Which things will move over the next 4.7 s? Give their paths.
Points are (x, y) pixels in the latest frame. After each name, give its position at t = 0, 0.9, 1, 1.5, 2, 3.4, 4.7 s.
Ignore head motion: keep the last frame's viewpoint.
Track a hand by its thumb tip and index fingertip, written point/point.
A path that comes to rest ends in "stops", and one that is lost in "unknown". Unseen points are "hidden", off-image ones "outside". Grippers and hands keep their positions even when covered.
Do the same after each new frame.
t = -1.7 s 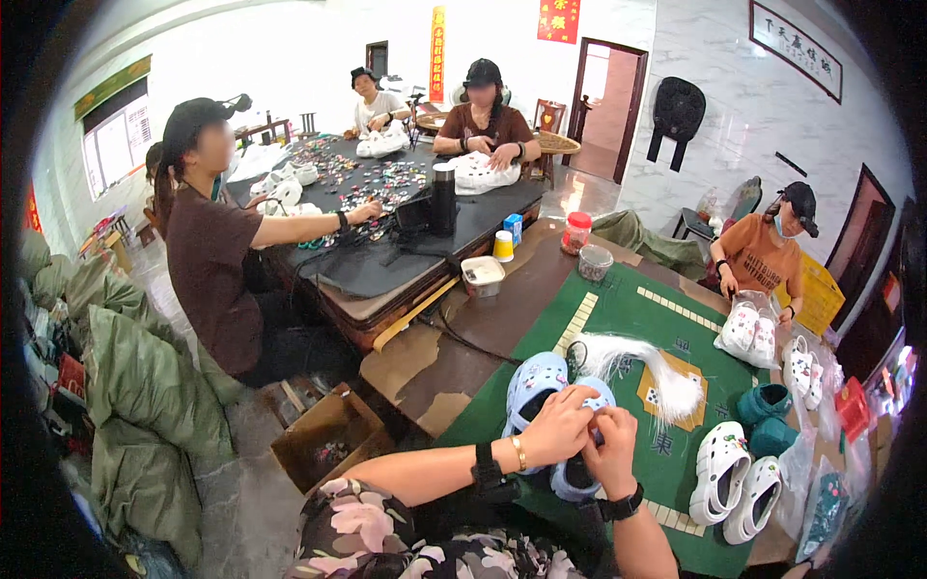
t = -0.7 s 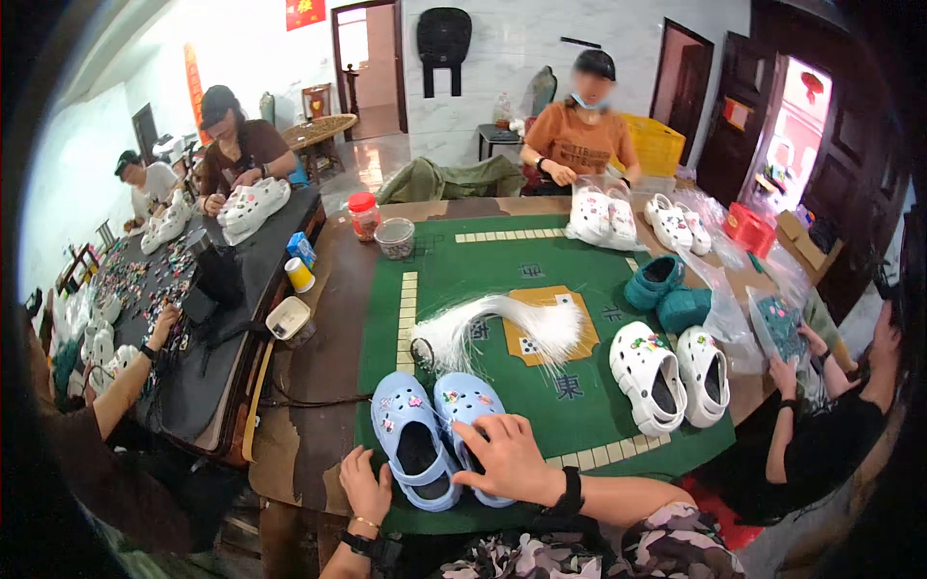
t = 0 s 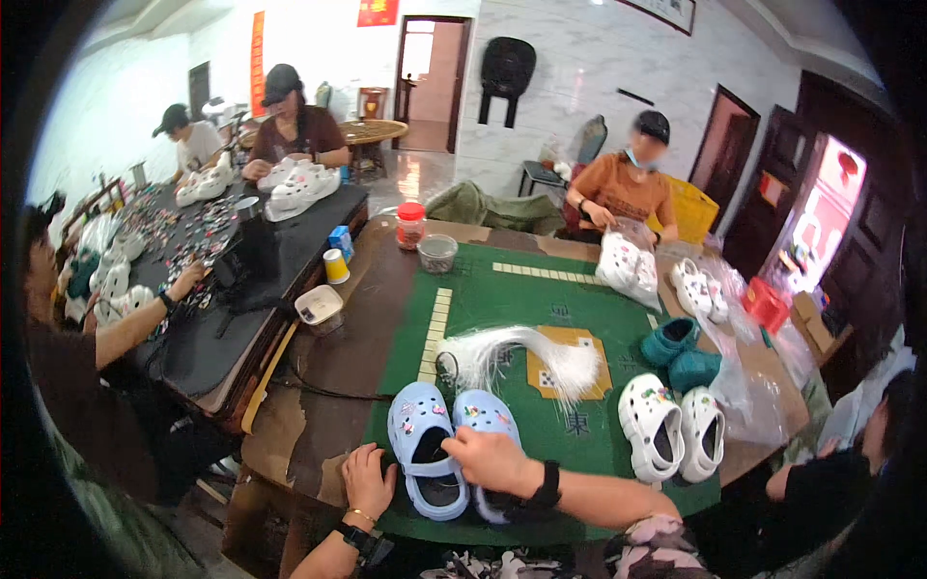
pair of light blue clogs: (455, 446) (714, 350) (714, 344) (706, 338) (710, 340) (703, 352) (703, 352)
left hand: (393, 470)/(381, 454) (377, 472)/(368, 458) (383, 471)/(374, 457) (398, 466)/(386, 452) (319, 482)/(311, 474) (361, 545)/(359, 553) (355, 554)/(360, 551)
right hand: (464, 460)/(455, 450) (695, 366)/(704, 351) (697, 372)/(707, 356) (710, 360)/(715, 347) (695, 349)/(699, 336) (572, 512)/(573, 485) (713, 467)/(719, 449)

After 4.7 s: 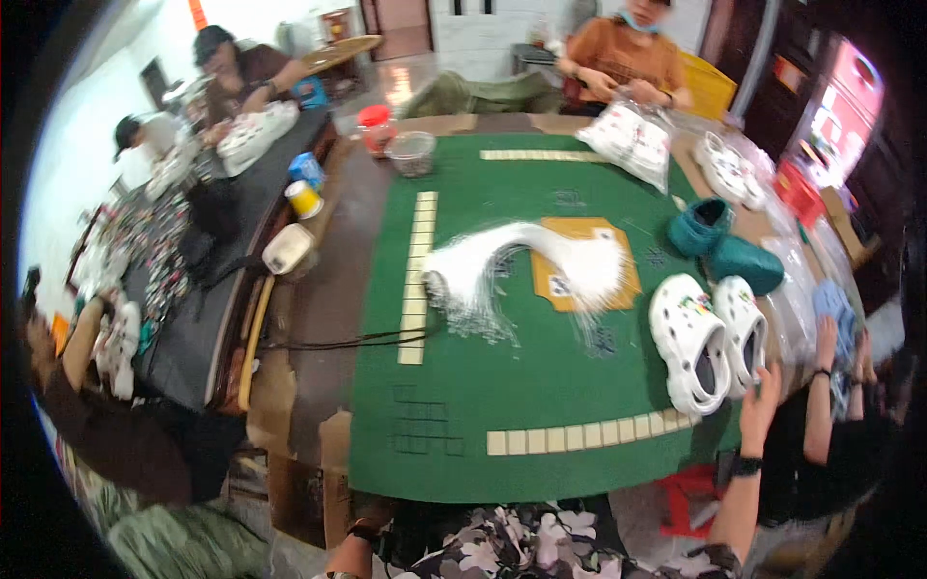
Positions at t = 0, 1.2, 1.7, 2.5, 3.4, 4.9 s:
left hand: (389, 498)/(395, 493) outside outside outside outside outside
right hand: (754, 390)/(761, 369) (636, 474)/(615, 467) (639, 438)/(623, 417) (634, 440)/(624, 414) (432, 448)/(432, 410) (251, 461)/(254, 455)

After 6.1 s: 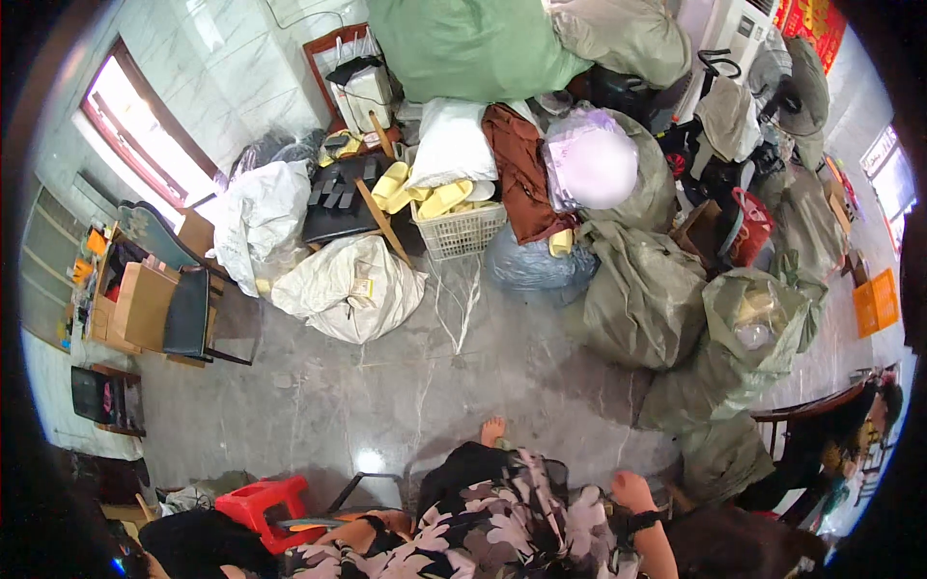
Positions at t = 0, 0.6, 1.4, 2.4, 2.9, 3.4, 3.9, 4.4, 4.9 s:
empty green woven sack: (510, 433) (510, 433) (551, 442) (530, 383) (443, 175) (316, 78) (235, 282) (256, 431) (170, 318)
black chair with orange backrest: (355, 521) (353, 527) (376, 527) (368, 522) (369, 537) (372, 540) (372, 540) (372, 540) hidden
left hand: (412, 534)/(405, 528) (422, 515)/(411, 518) (409, 533)/(400, 529) (412, 526)/(406, 529) (428, 519)/(421, 522) (426, 495)/(425, 495) (236, 370)/(219, 379) (204, 391)/(209, 396) (194, 390)/(189, 393)
right hand: (610, 487)/(616, 480) (606, 407)/(607, 398) (548, 433)/(558, 425) (570, 355)/(566, 359) (481, 57)/(481, 43) outside (192, 373)/(193, 378) (205, 374)/(186, 375) (141, 275)/(136, 268)

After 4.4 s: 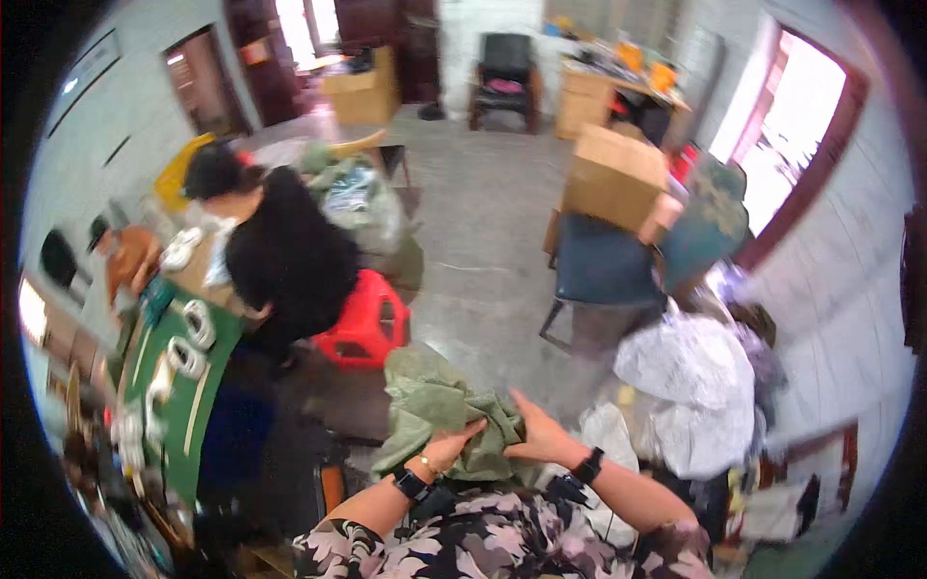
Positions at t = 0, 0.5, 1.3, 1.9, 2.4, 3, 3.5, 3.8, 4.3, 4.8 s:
empty green woven sack: (442, 417) (606, 284) (659, 276) (659, 276) (655, 261) (664, 265) stops
white woven sack: (688, 384) (688, 384) (703, 398) (708, 358) (756, 367) (783, 272) (746, 275) stops
translucent sack of slippers: (639, 390) (639, 390) (639, 390) (639, 390) (639, 390) (639, 390) (639, 390) (630, 426) (641, 412) (649, 410)
left hand: (486, 423)/(482, 411) (495, 376)/(493, 353) (526, 349)/(518, 343) (644, 289)/(626, 299) (658, 238)/(640, 231) (633, 238)/(622, 231) (608, 253)/(597, 247) (583, 273)/(576, 272) (654, 316)/(652, 315) (685, 370)/(701, 381)
right hand: (508, 444)/(513, 397) (670, 275)/(680, 260) (710, 421)/(723, 414) (694, 361)/(695, 364) (817, 460)/(815, 454) (878, 297)/(884, 296) (769, 357)/(773, 360) (666, 433)/(684, 449) (686, 396)/(684, 403) (676, 394)/(677, 399)

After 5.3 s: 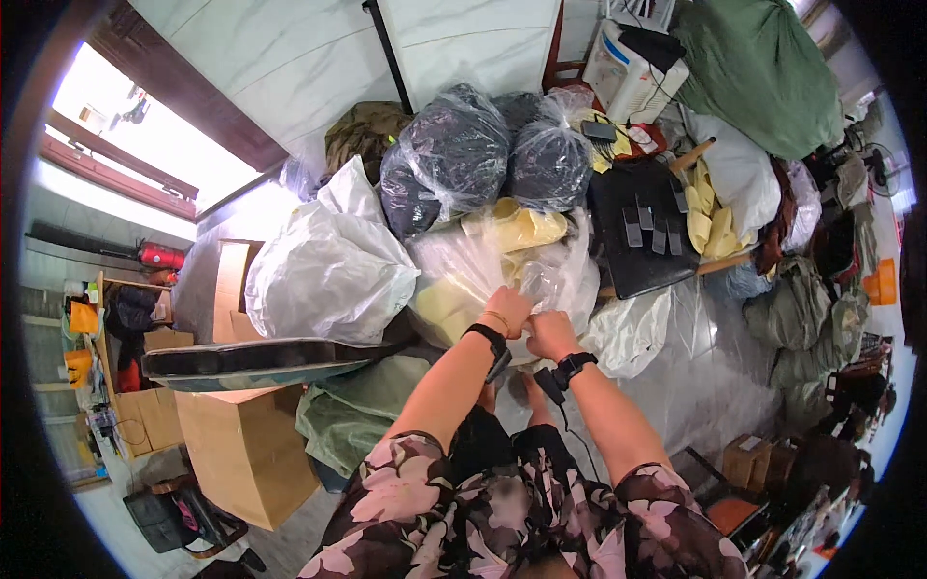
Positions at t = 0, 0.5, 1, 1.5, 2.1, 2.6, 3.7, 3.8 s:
translucent sack of slippers: (503, 272) (500, 314) (511, 323) (512, 337) (511, 336) (506, 338) (532, 334) (547, 338)
left hand: (514, 329)/(515, 323) (496, 458)/(489, 455) (487, 463)/(482, 462) (508, 419)/(491, 393) (455, 344)/(449, 327) (520, 308)/(512, 265) (414, 288)/(415, 282) (410, 290)/(414, 283)
right hand: (533, 341)/(532, 332) (510, 453)/(511, 442) (540, 366)/(547, 362) (583, 477)/(580, 472) (576, 488)/(576, 488) (571, 495)/(572, 495) (573, 414)/(563, 412) (577, 416)/(567, 412)

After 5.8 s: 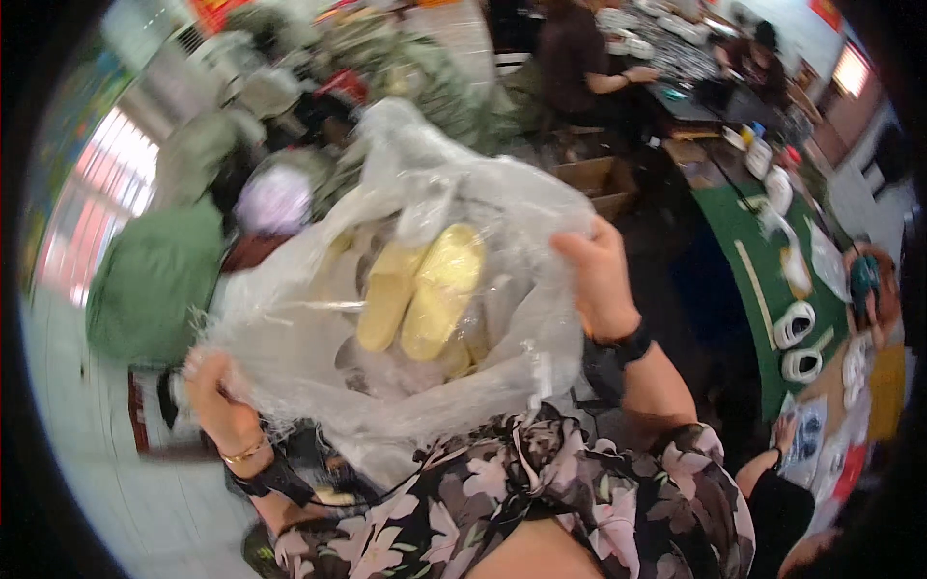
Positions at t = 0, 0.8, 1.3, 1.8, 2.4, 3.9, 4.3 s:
translucent sack of slippers: (406, 297) (498, 232) (509, 235) (501, 236) (503, 232) (659, 166) (673, 162)
black chair with orange backrest: hidden (627, 317) (641, 351) (625, 433) (637, 402) hidden hidden
left hand: (212, 361)/(209, 351) (427, 286)/(422, 290) (455, 268)/(441, 267) (437, 261)/(415, 243) (451, 269)/(436, 242) (596, 122)/(589, 125) (586, 106)/(578, 112)
right hand: (556, 239)/(546, 217) (581, 382)/(590, 373) (622, 442)/(627, 434) (606, 534)/(612, 526) (560, 286)/(579, 305) (765, 269)/(759, 274) (755, 249)/(749, 250)

